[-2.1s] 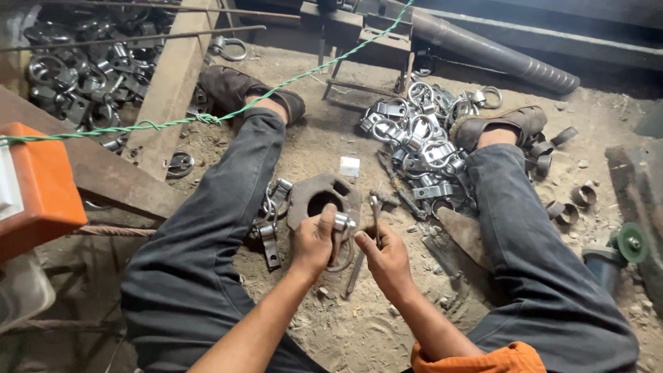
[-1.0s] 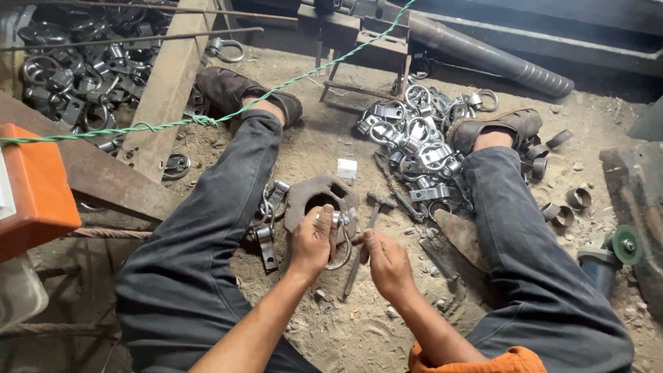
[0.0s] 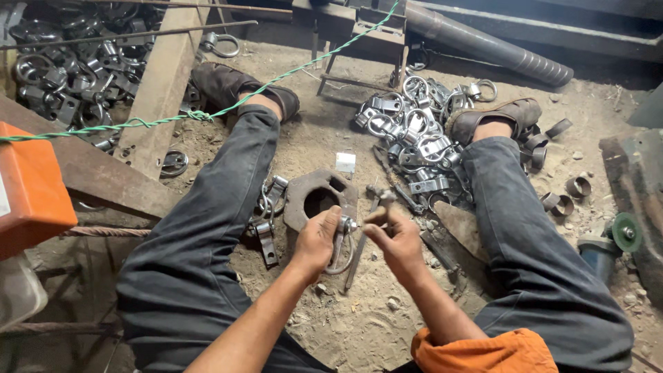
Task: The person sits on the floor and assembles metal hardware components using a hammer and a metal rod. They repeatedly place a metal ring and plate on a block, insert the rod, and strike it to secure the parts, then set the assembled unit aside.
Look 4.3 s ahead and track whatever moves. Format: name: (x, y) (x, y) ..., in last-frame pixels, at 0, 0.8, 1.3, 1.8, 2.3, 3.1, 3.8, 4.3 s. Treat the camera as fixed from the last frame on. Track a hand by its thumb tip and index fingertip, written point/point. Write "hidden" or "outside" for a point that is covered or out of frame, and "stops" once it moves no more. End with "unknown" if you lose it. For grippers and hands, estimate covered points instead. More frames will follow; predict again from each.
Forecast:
small steel wrench: (385, 216) (377, 225) (379, 222) (382, 222) (380, 224) (378, 231) (372, 256) (367, 236)
U-shaped steel shackle ring: (342, 254) (347, 258) (349, 259) (349, 259) (349, 260) (350, 272) (346, 295) (336, 276)
steel plate with rolled eye: (339, 234) (341, 233) (341, 235) (341, 235) (343, 235) (347, 253) (338, 278) (328, 261)
steel bolt: (347, 224) (346, 226) (348, 231) (346, 230) (347, 230) (350, 242) (342, 263) (331, 247)
left hand: (335, 209)/(347, 231) (341, 215)/(342, 236) (350, 222)/(346, 226) (347, 220)/(346, 232) (347, 219)/(346, 231) (344, 232)/(344, 239) (330, 252)/(344, 261) (321, 235)/(332, 245)
right hand: (367, 226)/(366, 227) (360, 232)/(359, 230) (362, 236)/(361, 231) (360, 239)/(360, 234) (360, 239)/(360, 235) (361, 251)/(361, 248) (354, 272)/(353, 270) (350, 257)/(354, 250)

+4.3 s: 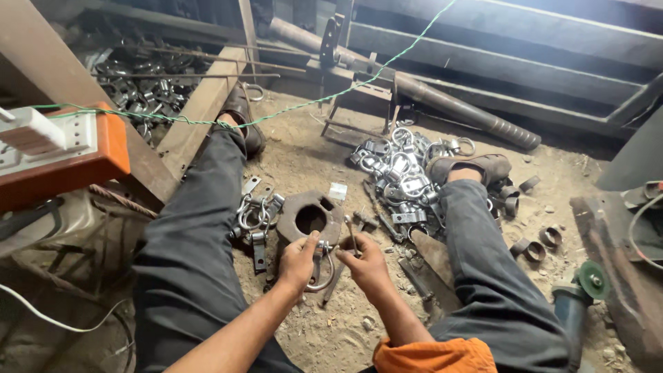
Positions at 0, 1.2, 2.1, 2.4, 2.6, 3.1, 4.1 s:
U-shaped steel shackle ring: (323, 271) (323, 238) (328, 242) (344, 252) (349, 255) (354, 254) (364, 258)
steel plate with rolled eye: (318, 258) (319, 224) (329, 230) (348, 238) (351, 241) (355, 241) (364, 243)
steel bolt: (322, 247) (324, 220) (333, 224) (347, 234) (345, 236) (344, 237) (350, 244)
left hand: (315, 233)/(323, 246) (317, 205)/(322, 216) (326, 212)/(334, 218) (337, 224)/(347, 225) (340, 230)/(342, 233) (342, 227)/(338, 236) (353, 241)/(359, 241)
right hand: (337, 252)/(341, 248) (358, 229)/(359, 227) (338, 230)/(338, 219) (339, 233)/(345, 223) (345, 235)/(349, 227) (348, 238)/(351, 229) (360, 239)/(365, 228)

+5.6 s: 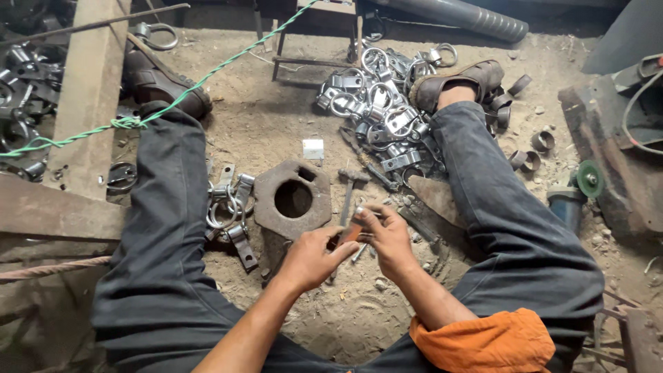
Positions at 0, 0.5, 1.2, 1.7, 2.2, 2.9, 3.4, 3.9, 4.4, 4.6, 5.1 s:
metal-handled hammer: (346, 208) (348, 215) (349, 209) (362, 217) (351, 228) (356, 222) (374, 214) (368, 215) (360, 216) (353, 223) (351, 219)
steel plate with rolled eye: (353, 227) (325, 203) (313, 201) (319, 208) (319, 207) (317, 208) (314, 199) (311, 196) (317, 214) (310, 214) (312, 211)
left hand: (354, 248)/(343, 232) (330, 219)/(323, 225) (312, 219)/(303, 221) (299, 224)/(306, 220) (296, 224)/(302, 227) (293, 223)/(301, 226) (316, 211)/(320, 213) (315, 208)/(318, 211) (319, 221)/(314, 228) (313, 218)/(305, 228) (304, 208)/(314, 221)
right hand: (365, 211)/(361, 208) (341, 229)/(354, 232) (355, 219)/(360, 223) (386, 243)/(376, 265) (368, 254)/(362, 273) (370, 252)/(364, 272) (374, 242)/(375, 258) (369, 242)/(370, 258) (374, 248)/(367, 272) (367, 252)/(362, 272) (363, 250)/(358, 267)

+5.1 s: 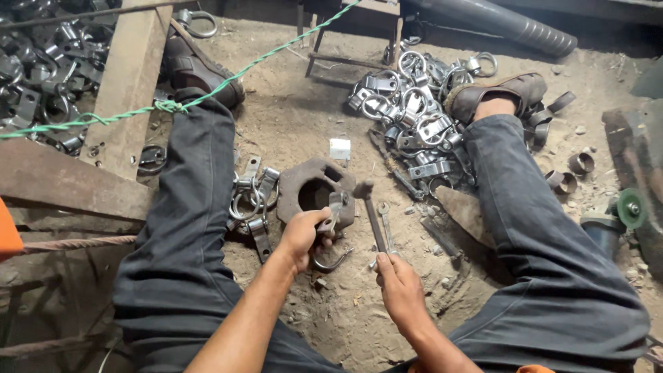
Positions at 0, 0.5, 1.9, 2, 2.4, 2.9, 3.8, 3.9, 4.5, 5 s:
metal-handled hammer: (374, 223) (384, 221) (355, 246) (354, 244) (369, 233) (358, 249) (391, 227) stops
U-shaped steel shackle ring: (331, 262) (331, 262) (331, 262) (331, 262) (331, 262) (331, 262) (331, 262) (331, 262) (335, 265) (340, 242)
steel plate with rolled eye: (334, 212) (339, 203) (325, 214) (324, 215) (327, 216) (327, 218) (326, 224) (343, 237) (357, 233) (357, 233)
left hand: (325, 209)/(334, 223) (331, 206)/(338, 221) (334, 236)/(319, 198) (336, 241)/(320, 196) (342, 246)/(321, 197) (343, 251)/(322, 202) (339, 233)/(332, 223) (352, 239)/(343, 228) (327, 266)/(328, 267) (325, 241)/(324, 241)
right hand: (382, 256)/(375, 273) (378, 251)/(381, 269) (373, 271)/(372, 290) (372, 269)/(373, 288) (388, 267)/(387, 289) (376, 269)/(379, 283) (386, 238)/(398, 224) (366, 259)/(368, 229) (391, 240)/(397, 236) (404, 256)/(415, 246)

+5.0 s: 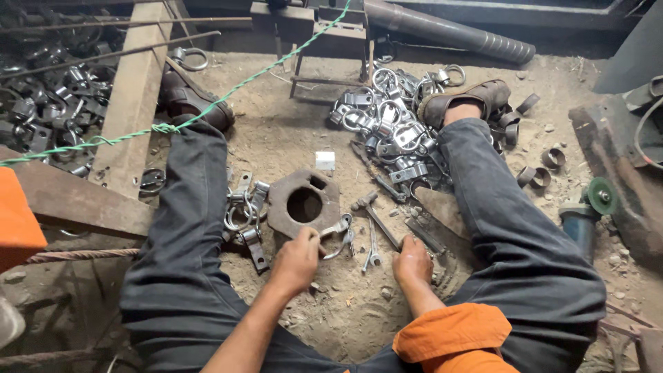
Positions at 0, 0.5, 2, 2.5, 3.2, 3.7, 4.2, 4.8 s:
metal-handled hammer: (382, 226) (384, 224) (377, 159) (370, 188) (432, 147) (368, 185) (361, 190) (373, 182)
U-shaped steel shackle ring: (330, 237) (307, 195) (309, 191) (313, 194) (310, 191) (310, 192) (304, 192) (348, 206)
left hand: (317, 238)/(316, 238) (302, 199)/(301, 196) (306, 199)/(303, 199) (308, 198)/(304, 203) (308, 201)/(307, 206) (307, 201)/(305, 204) (288, 189)/(296, 189) (333, 211)/(343, 215)
right hand: (394, 254)/(404, 244) (397, 248)/(408, 240) (398, 192)/(385, 207) (374, 216)/(367, 233) (417, 195)/(398, 211) (376, 215)/(370, 235) (368, 218)/(365, 235) (362, 216)/(359, 213)

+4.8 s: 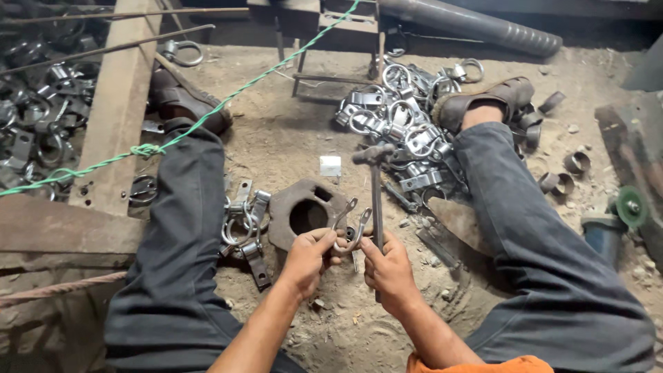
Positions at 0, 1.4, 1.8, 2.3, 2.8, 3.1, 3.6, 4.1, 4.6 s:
metal-handled hammer: (376, 202) (349, 216) (346, 218) (344, 219) (363, 197) (354, 207) (343, 221) (386, 208) (401, 201)
U-shaped steel shackle ring: (349, 229) (313, 211) (311, 215) (308, 214) (313, 212) (312, 214) (308, 215) (313, 219) (314, 217)
left hand: (333, 232)/(344, 235) (310, 220)/(306, 214) (311, 225)/(306, 224) (311, 224)/(308, 224) (313, 226)/(309, 229) (314, 226)/(310, 226) (309, 227)/(307, 229) (304, 225)/(303, 227) (305, 223)/(302, 224)
right hand: (364, 240)/(361, 237) (364, 245)/(358, 259) (365, 245)/(360, 260) (363, 245)/(364, 255) (391, 227)/(384, 251) (415, 220)/(401, 229) (360, 250)/(361, 269) (394, 249)/(387, 270) (415, 249)/(401, 269)

